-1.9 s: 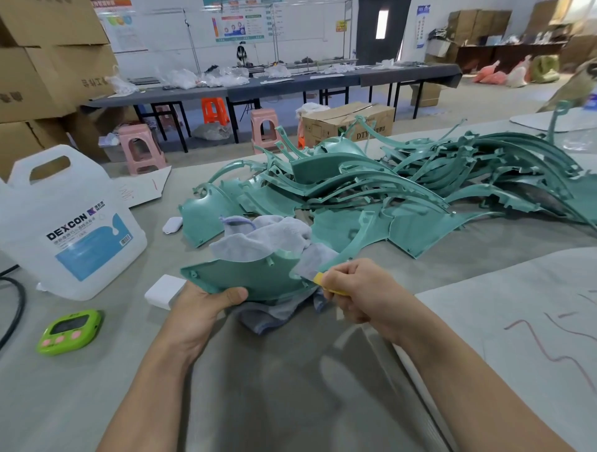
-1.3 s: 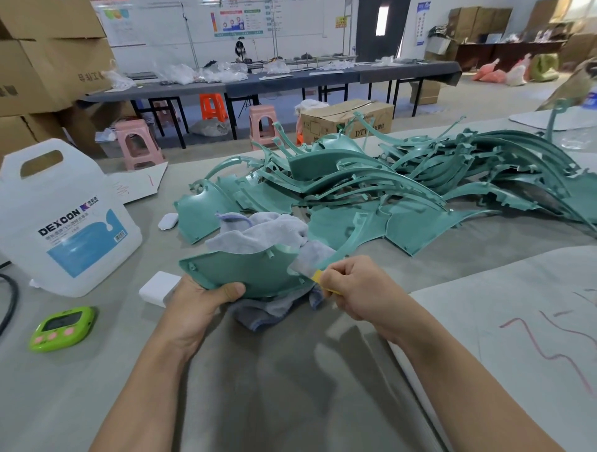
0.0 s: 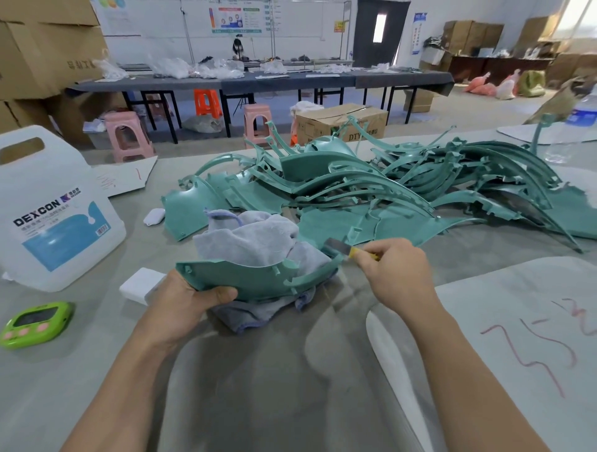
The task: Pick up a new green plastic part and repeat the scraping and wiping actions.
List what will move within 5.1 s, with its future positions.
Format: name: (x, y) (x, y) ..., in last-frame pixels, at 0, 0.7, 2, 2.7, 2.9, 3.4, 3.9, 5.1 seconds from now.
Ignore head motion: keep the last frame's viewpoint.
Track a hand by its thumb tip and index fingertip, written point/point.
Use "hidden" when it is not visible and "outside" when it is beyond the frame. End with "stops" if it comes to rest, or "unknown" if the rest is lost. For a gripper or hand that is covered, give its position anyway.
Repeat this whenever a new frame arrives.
green plastic part: (244, 280) (244, 282) (235, 251) (235, 249) (229, 246) (228, 247) (242, 254) (237, 247)
yellow-handled knife: (354, 252) (375, 235) (354, 233) (375, 237) (362, 239) (368, 234) (337, 235) (263, 298)
left hand: (235, 293)/(238, 259) (237, 292)/(237, 261) (222, 265)/(230, 253) (223, 264)/(231, 252) (219, 263)/(228, 253) (219, 263)/(227, 252) (230, 268)/(244, 259) (227, 261)/(240, 255)
right hand: (354, 251)/(361, 270) (378, 233)/(378, 248) (354, 239)/(343, 254) (371, 241)/(365, 261) (357, 244)/(360, 266) (370, 239)/(364, 262) (336, 242)/(339, 258) (270, 299)/(275, 310)

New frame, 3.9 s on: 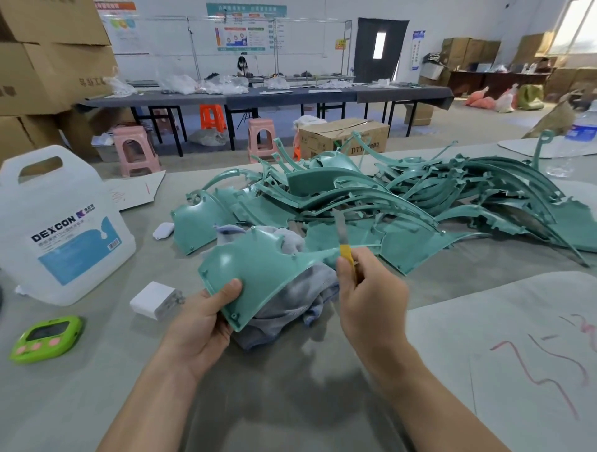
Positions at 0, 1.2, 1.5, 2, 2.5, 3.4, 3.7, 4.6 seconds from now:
green plastic part: (252, 268) (247, 262) (246, 263) (248, 265) (231, 260) (240, 263) (243, 266) (248, 258)
yellow-handled knife: (345, 250) (270, 314) (285, 296) (384, 252) (387, 261) (297, 290) (259, 327) (326, 268)
left hand: (240, 282)/(253, 274) (237, 276)/(250, 270) (238, 278)/(247, 272) (237, 278)/(249, 269) (221, 273)/(226, 265) (230, 275)/(235, 267) (236, 276)/(245, 272) (241, 274)/(247, 259)
right hand: (344, 257)/(347, 273) (279, 314)/(284, 325) (293, 298)/(296, 309) (386, 257)/(390, 279) (389, 269)/(395, 286) (298, 292)/(312, 313) (268, 318)/(284, 344) (317, 276)/(315, 285)

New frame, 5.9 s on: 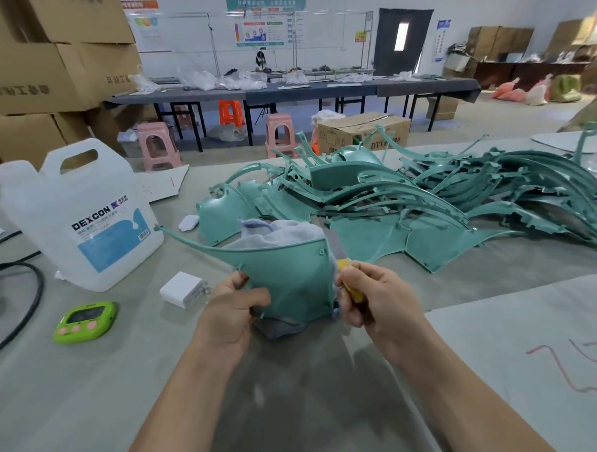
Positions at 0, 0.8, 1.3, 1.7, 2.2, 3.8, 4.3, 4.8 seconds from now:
green plastic part: (289, 278) (283, 276) (265, 271) (266, 278) (284, 296) (230, 329) (240, 314) (245, 321)
yellow-handled knife: (344, 266) (341, 303) (343, 295) (423, 281) (440, 286) stops
lavender cloth: (280, 238) (280, 238) (280, 238) (280, 238) (280, 238) (286, 284) (274, 307) (316, 303)
left hand: (271, 304)/(276, 268) (264, 306)/(268, 265) (245, 303)/(247, 260) (245, 306)/(253, 260) (269, 280)/(275, 268) (232, 272)/(247, 267) (234, 274)/(254, 270) (230, 275)/(252, 268)
right hand: (341, 271)/(339, 285) (336, 310)/(334, 328) (338, 308)/(335, 328) (432, 271)/(446, 293) (301, 318)/(278, 292) (240, 267)/(233, 251) (254, 335)/(238, 332) (267, 314)/(256, 310)

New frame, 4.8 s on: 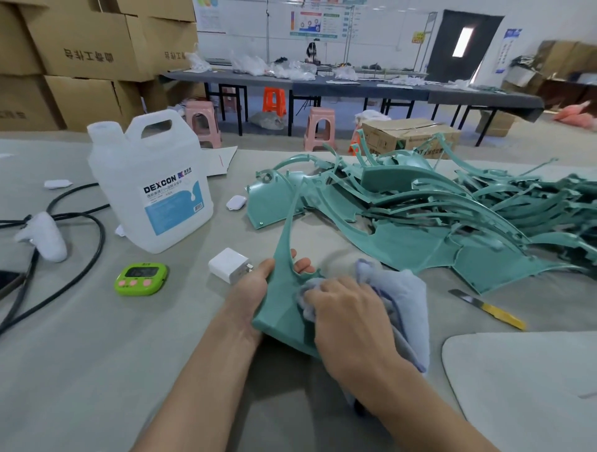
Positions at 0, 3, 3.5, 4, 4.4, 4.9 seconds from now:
green plastic part: (285, 306) hidden hidden (280, 276) (372, 261) outside
lavender cloth: (387, 303) (379, 281) (366, 250) (376, 312) (419, 354) (419, 354)
right hand: (312, 304)/(300, 297) (338, 234)/(331, 214) (345, 207)/(337, 203) (360, 276)/(363, 236) (405, 257)/(397, 265) outside

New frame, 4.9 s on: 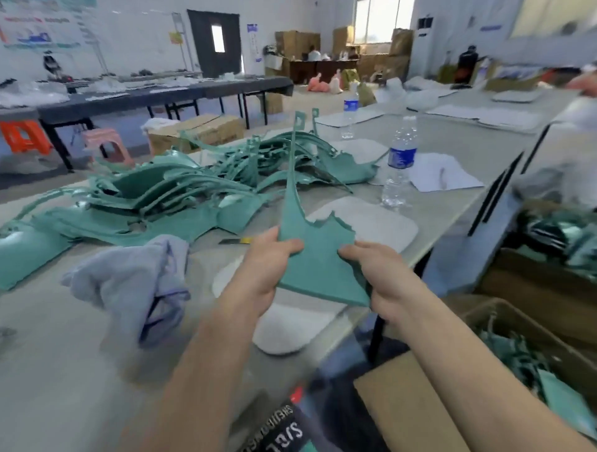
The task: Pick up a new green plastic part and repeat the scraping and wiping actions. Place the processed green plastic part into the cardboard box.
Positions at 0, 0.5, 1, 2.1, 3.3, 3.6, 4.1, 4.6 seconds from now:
green plastic part: (317, 259) (560, 386) (514, 366) hidden hidden hidden hidden hidden
green plastic part: hidden hidden hidden hidden (78, 185) (87, 270) (13, 294) (82, 326)
lavender cloth: (138, 284) hidden hidden (138, 289) (116, 281) (101, 311) (98, 293) (82, 247)
left hand: (301, 248)/(309, 236) (518, 359)/(518, 356) (500, 371)/(497, 375) (136, 230)/(144, 224) (96, 277)/(62, 255) (45, 263)/(59, 244) outside (65, 310)/(76, 312)
right hand: (337, 254)/(326, 253) (561, 394)/(553, 394) (513, 386)/(483, 383) (178, 229)/(158, 217) (32, 114)/(39, 132) (57, 215)/(61, 223) (106, 311)/(103, 282) (126, 246)/(117, 225)

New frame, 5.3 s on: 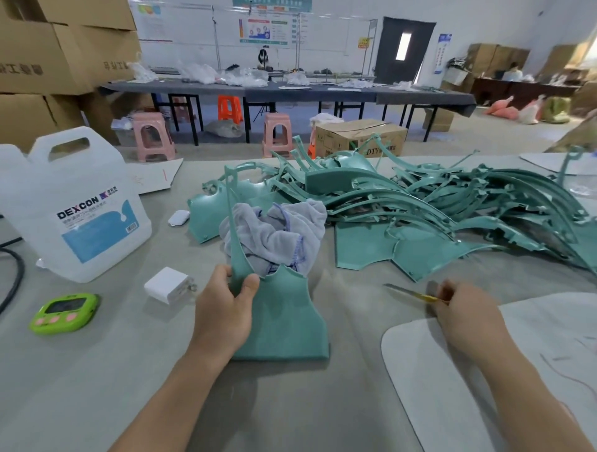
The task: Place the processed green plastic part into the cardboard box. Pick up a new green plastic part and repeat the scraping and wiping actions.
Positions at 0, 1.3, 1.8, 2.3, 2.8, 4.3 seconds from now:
green plastic part: (280, 315) (264, 297) (264, 309) (251, 302) (253, 292) (251, 280)
yellow-handled knife: (425, 298) (306, 279) (316, 302) (316, 287) (330, 293) (307, 279)
left hand: (251, 273)/(244, 279) (235, 265)/(243, 277) (243, 267)/(250, 277) (232, 267)/(242, 273) (231, 265)/(239, 269) (223, 262)/(231, 268)
right hand: (440, 304)/(438, 308) (315, 290)/(300, 283) (322, 307)/(309, 308) (323, 293)/(310, 296) (336, 303)/(323, 300) (321, 296)/(302, 280)

